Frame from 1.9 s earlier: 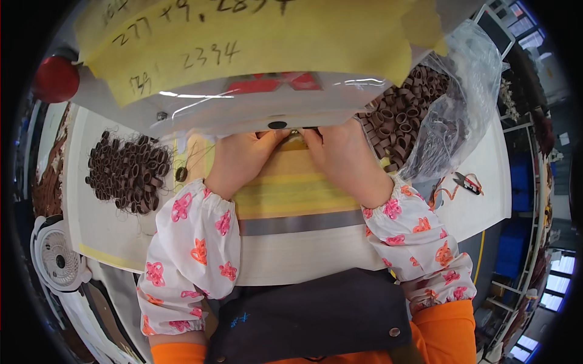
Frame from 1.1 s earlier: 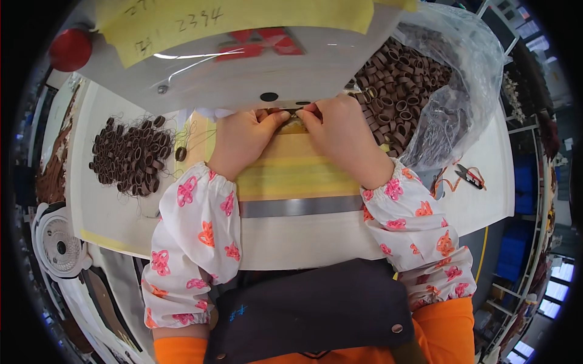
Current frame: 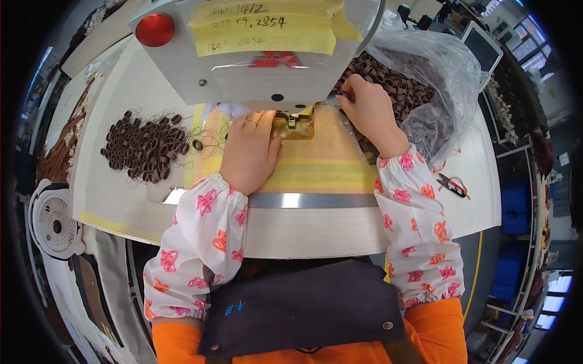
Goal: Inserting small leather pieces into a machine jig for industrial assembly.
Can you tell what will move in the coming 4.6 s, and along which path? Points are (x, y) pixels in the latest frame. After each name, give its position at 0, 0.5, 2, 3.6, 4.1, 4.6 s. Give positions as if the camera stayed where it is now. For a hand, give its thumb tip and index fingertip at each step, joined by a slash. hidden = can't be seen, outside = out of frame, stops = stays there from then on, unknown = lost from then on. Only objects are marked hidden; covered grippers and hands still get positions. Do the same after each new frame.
small brown leather loop: (341, 93) (299, 131) (294, 125) (295, 122) (295, 140) (290, 136)
left hand: (278, 135)/(273, 118) (284, 136)/(271, 137) (285, 127)/(278, 123) (283, 124)/(274, 126) (287, 146)/(292, 141) (285, 142)/(286, 134)
right hand: (340, 99)/(347, 95) (303, 140)/(305, 122) (304, 125)/(306, 121) (301, 123)/(313, 124) (294, 149)/(298, 147) (294, 138)/(300, 139)

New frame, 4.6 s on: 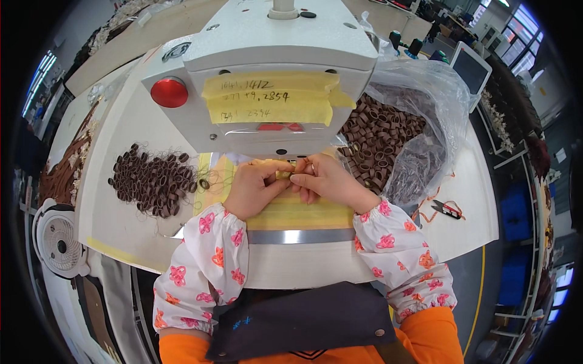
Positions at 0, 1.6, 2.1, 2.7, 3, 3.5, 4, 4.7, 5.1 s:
small brown leather loop: (290, 176) hidden hidden (293, 164) (243, 180) (234, 175) stops
left hand: (285, 181)/(285, 173) (282, 172)/(278, 166) (278, 171)/(275, 166) (286, 166)/(277, 169) (236, 177)/(223, 188) (275, 178)/(271, 165) (283, 170)/(277, 172) (292, 185)/(287, 179) (286, 175)/(281, 168)
right hand: (293, 177)/(299, 177) (306, 167)/(310, 164) (303, 164)/(307, 160) (301, 165)/(306, 163) (323, 149)/(326, 145) (339, 125)/(332, 117) (337, 139)/(334, 129) (298, 190)/(293, 181) (300, 173)/(303, 167)

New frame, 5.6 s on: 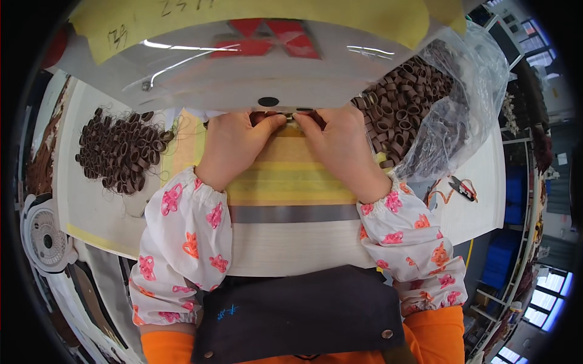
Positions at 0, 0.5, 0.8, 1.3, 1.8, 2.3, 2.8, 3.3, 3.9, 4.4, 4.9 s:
small brown leather loop: (290, 116) (290, 115) (285, 113) (288, 110) (287, 115) (285, 183) (284, 122) (292, 123) (291, 120) (289, 118) (288, 110)
left hand: (279, 119)/(274, 114) (279, 114)/(275, 111) (279, 114)/(265, 114) (278, 115)/(268, 115) (280, 152)/(287, 143) (285, 143)/(284, 139) (277, 129)/(274, 118) (281, 119)/(279, 111) (279, 118)/(275, 114) (278, 115)/(271, 116) (280, 113)/(269, 114)
right hand: (304, 117)/(308, 113) (307, 115)/(316, 113) (299, 113)/(310, 112) (299, 116)/(313, 116) (288, 127)/(297, 120) (283, 189)/(287, 179) (292, 130)/(301, 125) (306, 118)/(310, 114) (306, 116)/(313, 114) (302, 116)/(308, 114) (300, 114)/(307, 110)

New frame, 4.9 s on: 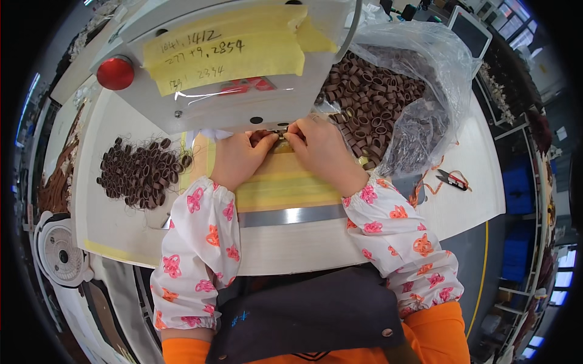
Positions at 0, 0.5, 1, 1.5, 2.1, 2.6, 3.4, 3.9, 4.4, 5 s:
small brown leather loop: (281, 134) (223, 155) (227, 145) hidden hidden hidden hidden hidden hidden hidden
small brown leather loop: hidden hidden (302, 127) (288, 150) (282, 146) (283, 139) hidden hidden hidden (285, 152)
left hand: (275, 136)/(266, 139) (212, 154)/(207, 159) (271, 143)/(263, 132) (282, 156)/(277, 149) (277, 154)/(274, 142) (275, 145)/(269, 140) (279, 156)/(275, 149) (277, 163)/(277, 155) (285, 165)/(280, 159) (280, 157)/(273, 149)
right hand: (291, 136)/(297, 132) (326, 98)/(322, 96) (306, 131)/(309, 125) (291, 158)/(291, 149) (287, 151)/(290, 142) (292, 141)/(295, 136) (287, 159)/(283, 147) (283, 168)/(278, 154) (284, 168)/(277, 155) (289, 158)/(291, 146)

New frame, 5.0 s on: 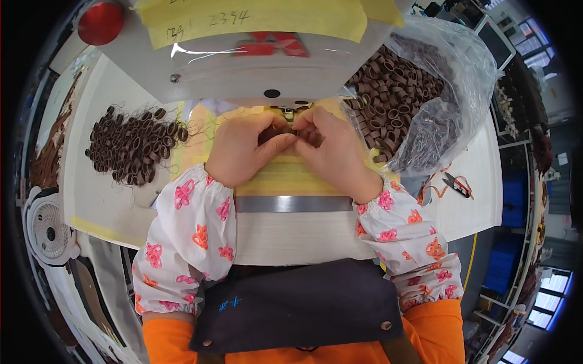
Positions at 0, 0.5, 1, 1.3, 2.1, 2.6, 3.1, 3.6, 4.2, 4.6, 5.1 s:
small brown leather loop: (291, 133) (291, 116) (292, 115) (289, 115) (285, 114) (290, 113) (300, 128) (296, 133) (290, 116) stops
left hand: (286, 137)/(279, 128) (284, 118)/(276, 118) (280, 117)/(273, 111) (278, 119)/(270, 111) (279, 116)/(270, 111) (280, 116)/(269, 117) (286, 154)/(297, 147) (280, 134)/(279, 128) (279, 125)/(269, 123) (283, 120)/(269, 126) (281, 118)/(272, 118)
right hand: (296, 140)/(299, 127) (304, 120)/(307, 116) (304, 116)/(308, 114) (303, 116)/(307, 114) (301, 114)/(311, 114) (302, 114)/(312, 114) (294, 134)/(299, 127) (297, 148)/(300, 137) (302, 121)/(306, 117) (305, 119)/(309, 117) (305, 118)/(308, 115)

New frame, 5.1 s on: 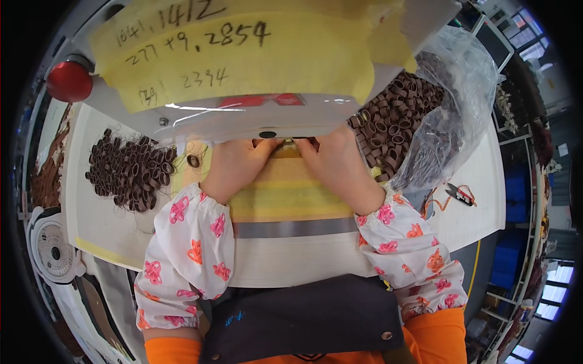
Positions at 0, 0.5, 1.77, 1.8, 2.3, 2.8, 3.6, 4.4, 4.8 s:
small brown leather loop: (288, 140) (284, 141) hidden hidden (211, 158) (211, 158) (211, 158) (211, 158) hidden
small brown leather loop: hidden hidden hidden hidden (304, 143) (297, 162) (288, 145) (289, 136) (286, 136)
left hand: (278, 139)/(269, 138) (277, 138)/(263, 142) (216, 154)/(212, 142) (234, 156)/(231, 138) (273, 143)/(265, 137) (292, 167)/(281, 162) (282, 150)/(275, 143) (282, 137)/(272, 130) (283, 136)/(271, 133)
right hand: (302, 139)/(306, 135) (298, 138)/(304, 136) (348, 89)/(347, 86) (347, 90)/(344, 86) (309, 144)/(305, 133) (294, 165)/(290, 154) (295, 152)/(300, 145) (303, 136)/(306, 135) (302, 134)/(307, 134)

